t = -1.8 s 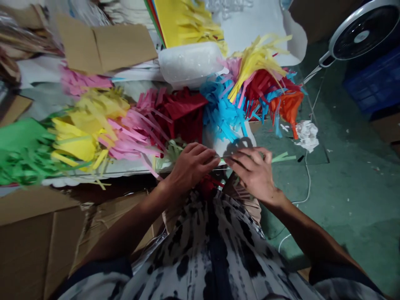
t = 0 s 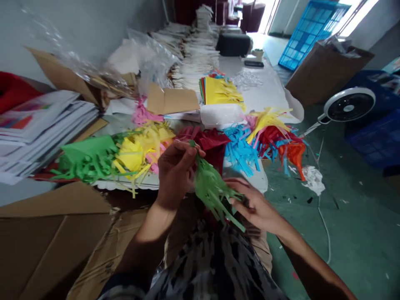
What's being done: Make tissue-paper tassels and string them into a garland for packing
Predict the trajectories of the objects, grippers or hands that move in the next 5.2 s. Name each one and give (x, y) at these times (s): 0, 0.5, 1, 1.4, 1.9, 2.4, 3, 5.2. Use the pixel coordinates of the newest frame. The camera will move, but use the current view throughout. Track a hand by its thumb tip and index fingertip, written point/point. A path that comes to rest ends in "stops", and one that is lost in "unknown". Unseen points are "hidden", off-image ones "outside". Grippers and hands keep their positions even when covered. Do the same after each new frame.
green tissue-paper tassel: (211, 185) (224, 189) (219, 189) (217, 187) (222, 179) (226, 180) (229, 183) (260, 115)
left hand: (201, 152)/(197, 154) (215, 168)/(212, 169) (197, 168)/(199, 172) (194, 168)/(196, 168) (205, 173)/(206, 175) (213, 181)/(213, 184) (218, 186)/(212, 183) (57, 161)/(70, 170)
right hand: (231, 197)/(223, 187) (216, 162)/(215, 167) (213, 115)/(214, 114) (210, 118)/(211, 118) (208, 168)/(211, 170) (219, 175)/(220, 179) (224, 178)/(227, 183) outside

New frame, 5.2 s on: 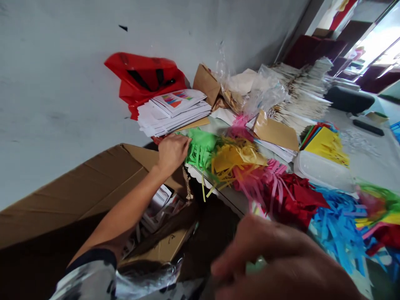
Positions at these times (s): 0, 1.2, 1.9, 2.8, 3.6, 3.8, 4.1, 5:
green tissue-paper tassel: (199, 143) (196, 146) (243, 128) outside (338, 264) (342, 272) (334, 266) (327, 264)
left hand: (191, 140)/(188, 147) (202, 150)/(202, 147) (190, 136)/(193, 134) (363, 253)/(390, 221) (307, 228)/(296, 221) (330, 268)/(339, 253) (314, 277)/(333, 277) (312, 249)/(304, 246)
right hand: (228, 255)/(203, 261) (209, 145)/(210, 147) (305, 121)/(304, 120) outside (375, 294)/outside (360, 283)/outside outside/(376, 277) (346, 275)/(341, 279)

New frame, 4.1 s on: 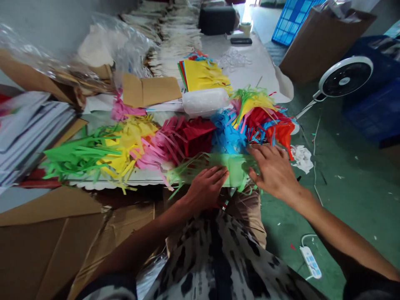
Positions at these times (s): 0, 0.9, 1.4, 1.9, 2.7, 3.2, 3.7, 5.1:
green tissue-paper tassel: (226, 169) (225, 171) (224, 170) (231, 168) (227, 169) (230, 178) (225, 174) (232, 176)
left hand: (222, 185)/(231, 175) (214, 169)/(210, 171) (213, 169)/(209, 170) (221, 176)/(229, 172) (208, 177)/(212, 178) (223, 187)/(230, 181) (213, 174)/(210, 176) (214, 181)/(221, 180)
right hand: (247, 170)/(244, 156) (236, 168)/(239, 171) (234, 165)/(244, 170) (266, 157)/(262, 149) (251, 179)/(246, 174) (234, 186)/(228, 174) (240, 176)/(240, 179) (253, 185)/(242, 178)

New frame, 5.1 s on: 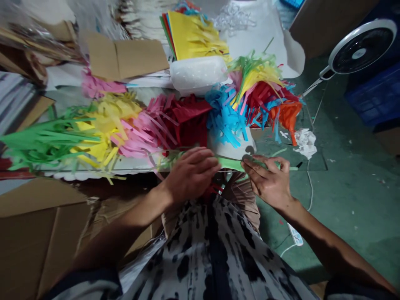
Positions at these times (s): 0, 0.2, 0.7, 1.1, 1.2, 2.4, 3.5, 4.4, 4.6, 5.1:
green tissue-paper tassel: (229, 163) (230, 164) (223, 166) (223, 165) (222, 165) (228, 165) (222, 164) (219, 170) (224, 172) (236, 173)
left hand: (210, 169)/(218, 168) (226, 173)/(229, 167) (213, 174)/(219, 168) (213, 168)/(212, 168) (211, 165)/(207, 166) (223, 171)/(224, 170) (215, 161)/(209, 161) (216, 176)/(218, 173) (216, 178)/(218, 174) (179, 156)/(184, 154)
right hand: (251, 172)/(240, 165) (242, 176)/(235, 165) (235, 173)/(228, 165) (237, 168)/(236, 167) (237, 166)/(237, 166) (240, 171)/(235, 167) (233, 163)/(235, 163) (224, 174)/(222, 174) (234, 171)/(231, 171) (263, 166)/(263, 176)

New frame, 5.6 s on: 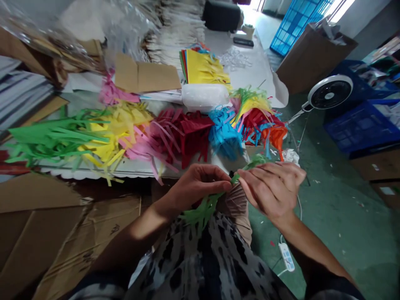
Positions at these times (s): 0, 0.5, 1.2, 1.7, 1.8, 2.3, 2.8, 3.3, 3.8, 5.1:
green tissue-paper tassel: (233, 181) (224, 181) (211, 181) (178, 169) (176, 169) (161, 172) (176, 159) (205, 186) (227, 198) (248, 93)
left hand: (233, 185)/(227, 187) (226, 162)/(221, 162) (223, 160)/(218, 160) (191, 155)/(190, 156) (186, 157)/(186, 160) (173, 157)/(175, 160) (191, 160)/(190, 163) (208, 179)/(208, 181) (221, 188)/(214, 185) (233, 101)/(236, 103)
right hand: (241, 177)/(240, 176) (224, 162)/(219, 156) (221, 157)/(220, 152) (198, 111)/(196, 115) (197, 99)/(197, 102) (195, 96)/(195, 97) (194, 154)/(195, 156) (210, 176)/(210, 176) (225, 188)/(223, 188) (267, 186)/(258, 184)

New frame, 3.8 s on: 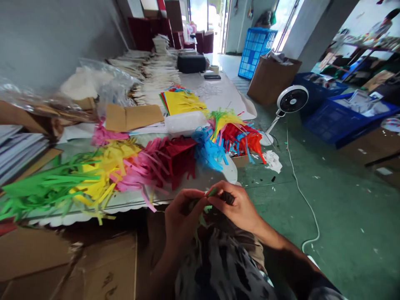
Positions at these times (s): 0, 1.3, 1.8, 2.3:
green tissue-paper tassel: (208, 204) (215, 116) (203, 124) (203, 124)
left hand: (207, 199)/(202, 197) (208, 122)/(212, 123) (174, 224)/(181, 214) unknown
right hand: (210, 197)/(209, 198) (255, 190)/(249, 189) (212, 265)/(211, 274) outside

